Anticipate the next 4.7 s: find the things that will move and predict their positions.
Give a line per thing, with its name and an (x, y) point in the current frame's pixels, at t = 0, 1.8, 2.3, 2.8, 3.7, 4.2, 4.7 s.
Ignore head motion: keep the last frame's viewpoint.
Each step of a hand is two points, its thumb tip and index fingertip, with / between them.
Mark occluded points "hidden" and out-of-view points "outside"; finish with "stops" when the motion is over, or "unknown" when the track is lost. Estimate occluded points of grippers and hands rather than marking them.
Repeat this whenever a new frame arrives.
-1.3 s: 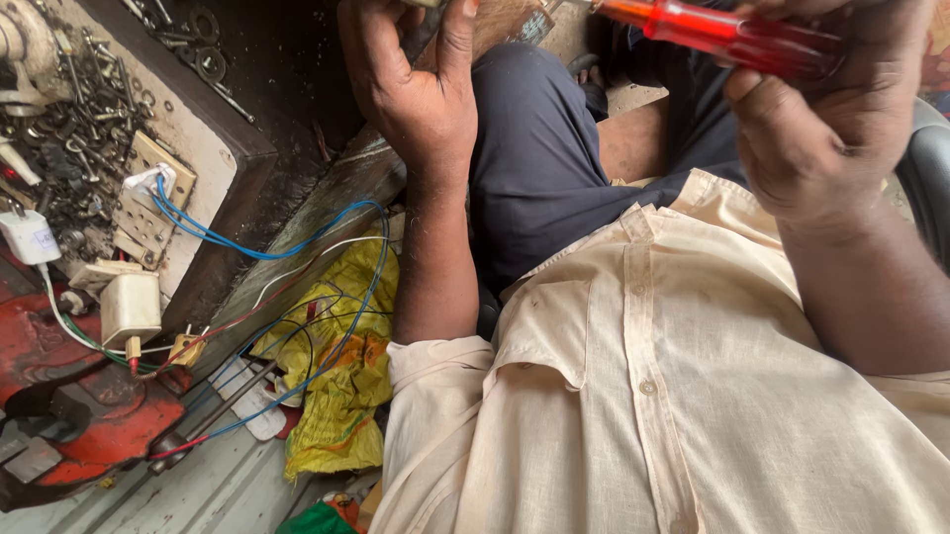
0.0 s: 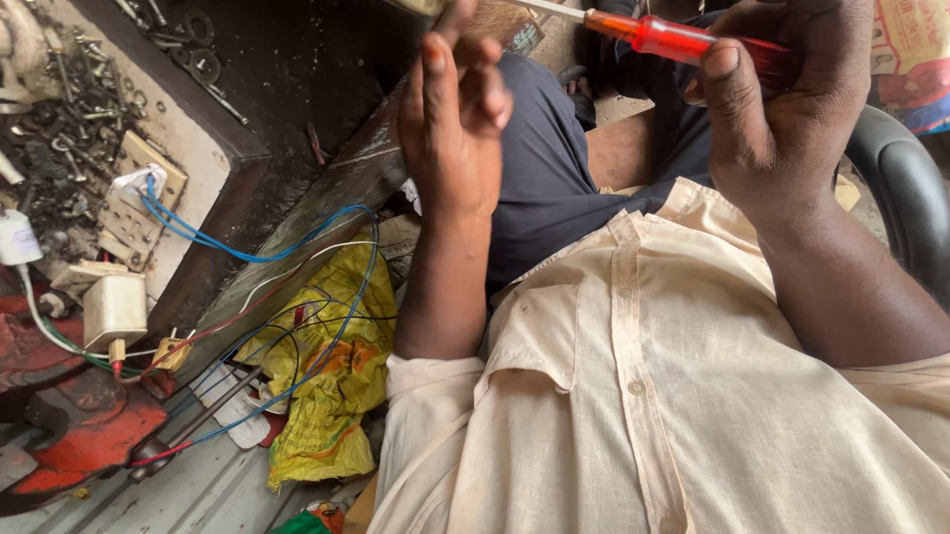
red-handled screwdriver: (653, 36) (944, 55) (873, 104) (919, 95) (573, 218) (479, 120) (464, 93)
right hand: (721, 53)/(754, 18) outside (891, 133)/(902, 126) (932, 110)/outside (682, 274)/(732, 229) (628, 171)/(639, 110) (622, 121)/(631, 85)

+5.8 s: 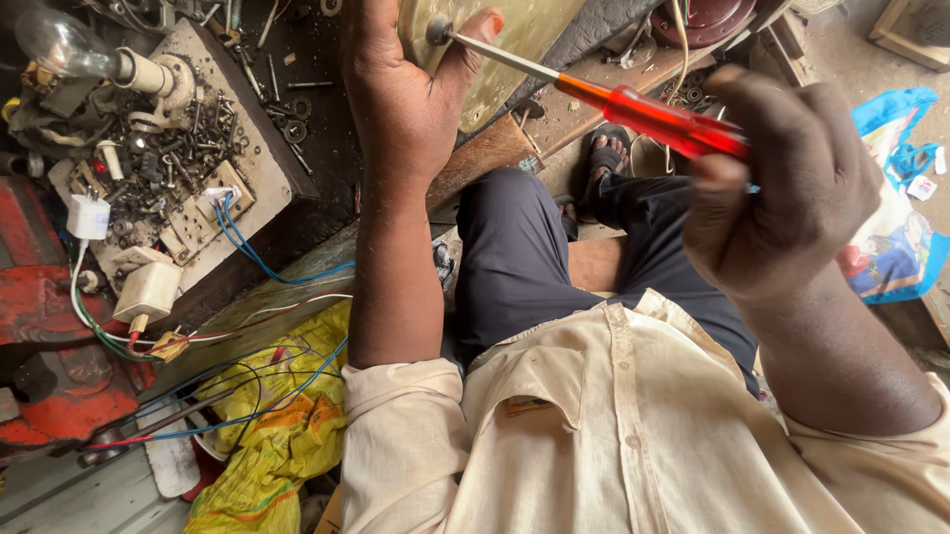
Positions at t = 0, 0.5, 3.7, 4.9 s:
red-handled screwdriver: (616, 102) (628, 94) (651, 113) (836, 265)
yellowish fan base cover: (505, 37) (504, 41) hidden outside
left hand: (500, 27)/outside (503, 23)/outside (471, 76)/(454, 23) (686, 58)/(683, 26)
right hand: (680, 141)/(735, 90) (697, 160)/(782, 106) (738, 158)/(790, 122) (888, 300)/(914, 289)

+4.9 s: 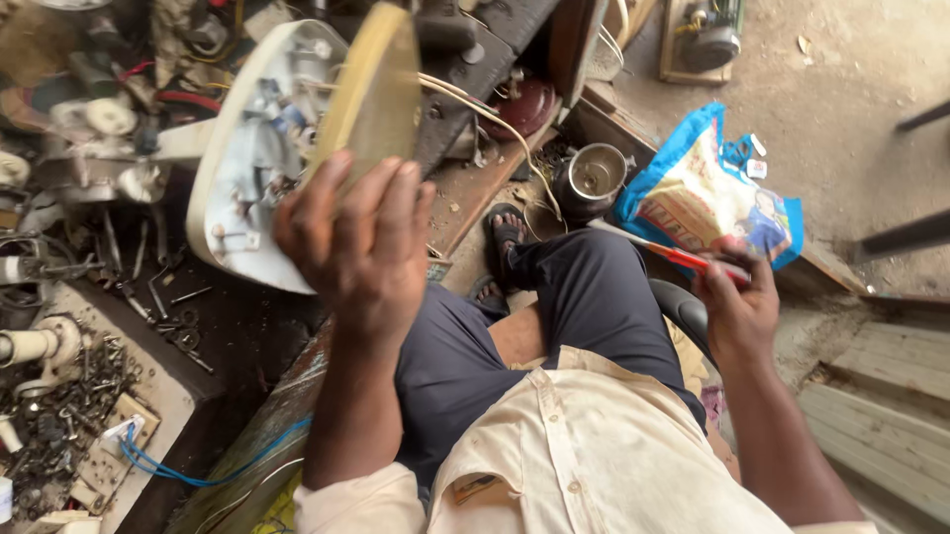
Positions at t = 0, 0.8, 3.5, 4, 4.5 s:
red-handled screwdriver: (671, 254) (595, 183) hidden hidden hidden
white table fan body: (260, 148) (260, 148) (260, 148) (260, 148) (225, 140)
yellowish fan base cover: (368, 111) (468, 200) (177, 45) stops
left hand: (431, 184)/(414, 169) (455, 236)/(444, 188) (236, 297)/(200, 291) (269, 313)/(211, 286) (323, 285)/(297, 279)
right hand: (717, 266)/(729, 250) (488, 240)/(456, 206) outside outside unknown

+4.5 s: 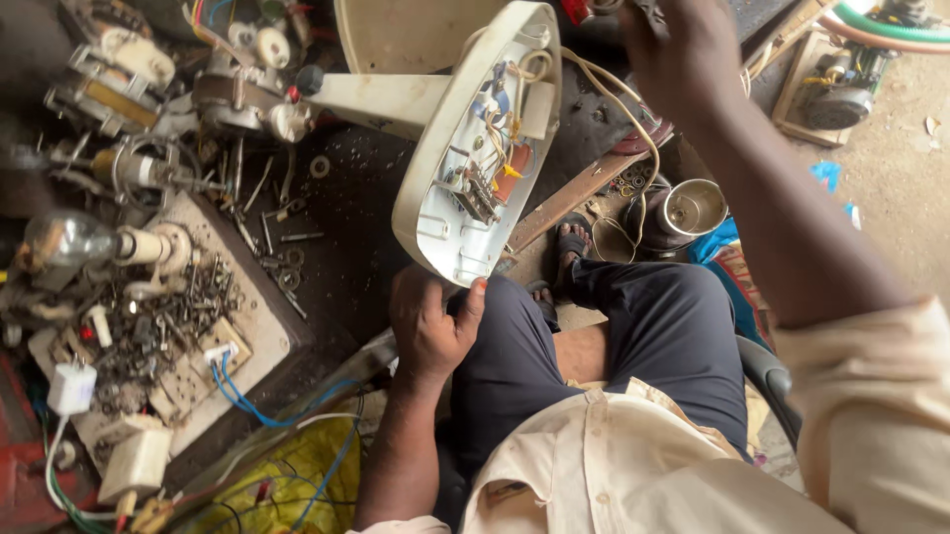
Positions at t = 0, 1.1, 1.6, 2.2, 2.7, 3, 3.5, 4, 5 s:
white table fan body: (468, 133) (433, 199) (437, 204) (439, 213) (432, 216) (433, 217) (429, 220) (427, 222) (404, 224)
white cylindrical capacitor: (537, 110) (518, 155) (526, 158) (536, 167) hidden hidden hidden (516, 181) hidden
left hand: (481, 281)/(457, 269) (447, 316)/(426, 287) (452, 319)/(431, 288) (455, 316)/(436, 291) (455, 313)/(433, 286) (456, 313)/(434, 287) (453, 313)/(434, 290) (448, 316)/(429, 293) (421, 320)/(403, 289)

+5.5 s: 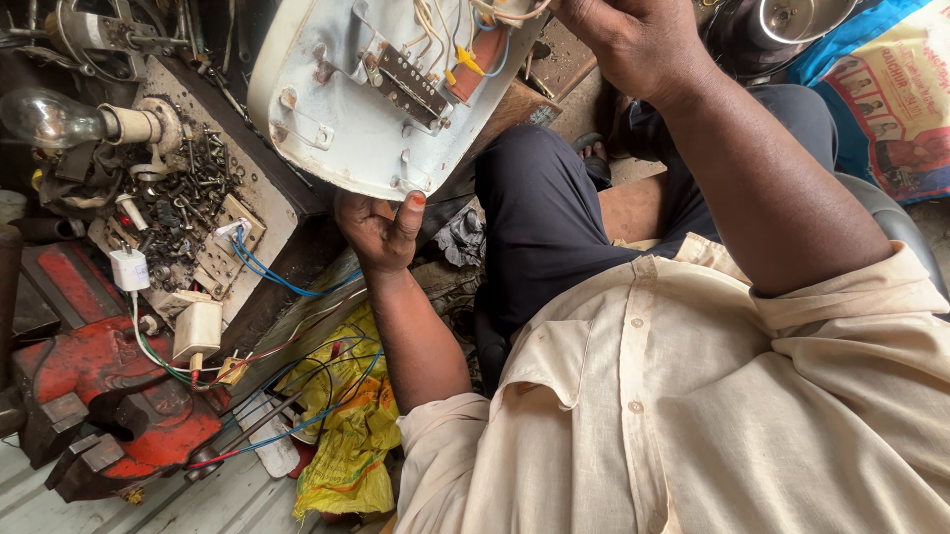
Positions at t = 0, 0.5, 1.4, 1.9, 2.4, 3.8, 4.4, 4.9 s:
white table fan body: (386, 74) (386, 79) (392, 82) (395, 86) (400, 92) (392, 108) (377, 118) (375, 117)
white cylindrical capacitor: hidden hidden (521, 14) (541, 24) (561, 35) (530, 50) stops
left hand: (413, 195)/(394, 162) (418, 201)/(396, 170) (423, 203)/(396, 165) (424, 205)/(399, 165) (424, 207)/(399, 166) (391, 227)/(324, 154) (349, 241)/(312, 165) (350, 228)/(303, 155)
right hand: outside/(555, 10) outside/(571, 14) (596, 4)/(591, 11) unknown

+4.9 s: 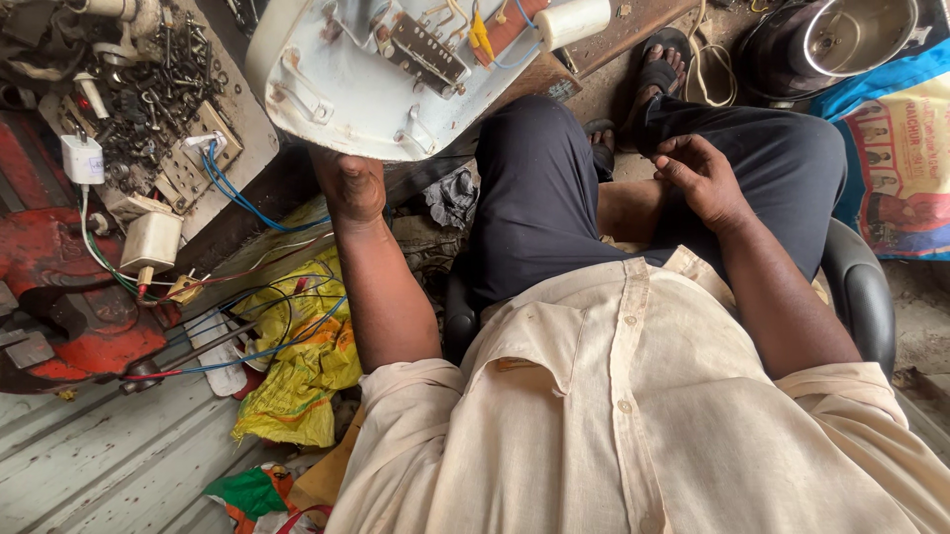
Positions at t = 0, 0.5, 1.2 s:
left hand: (346, 172)/(307, 79) (354, 163)/(322, 80) (360, 166)/(350, 84)

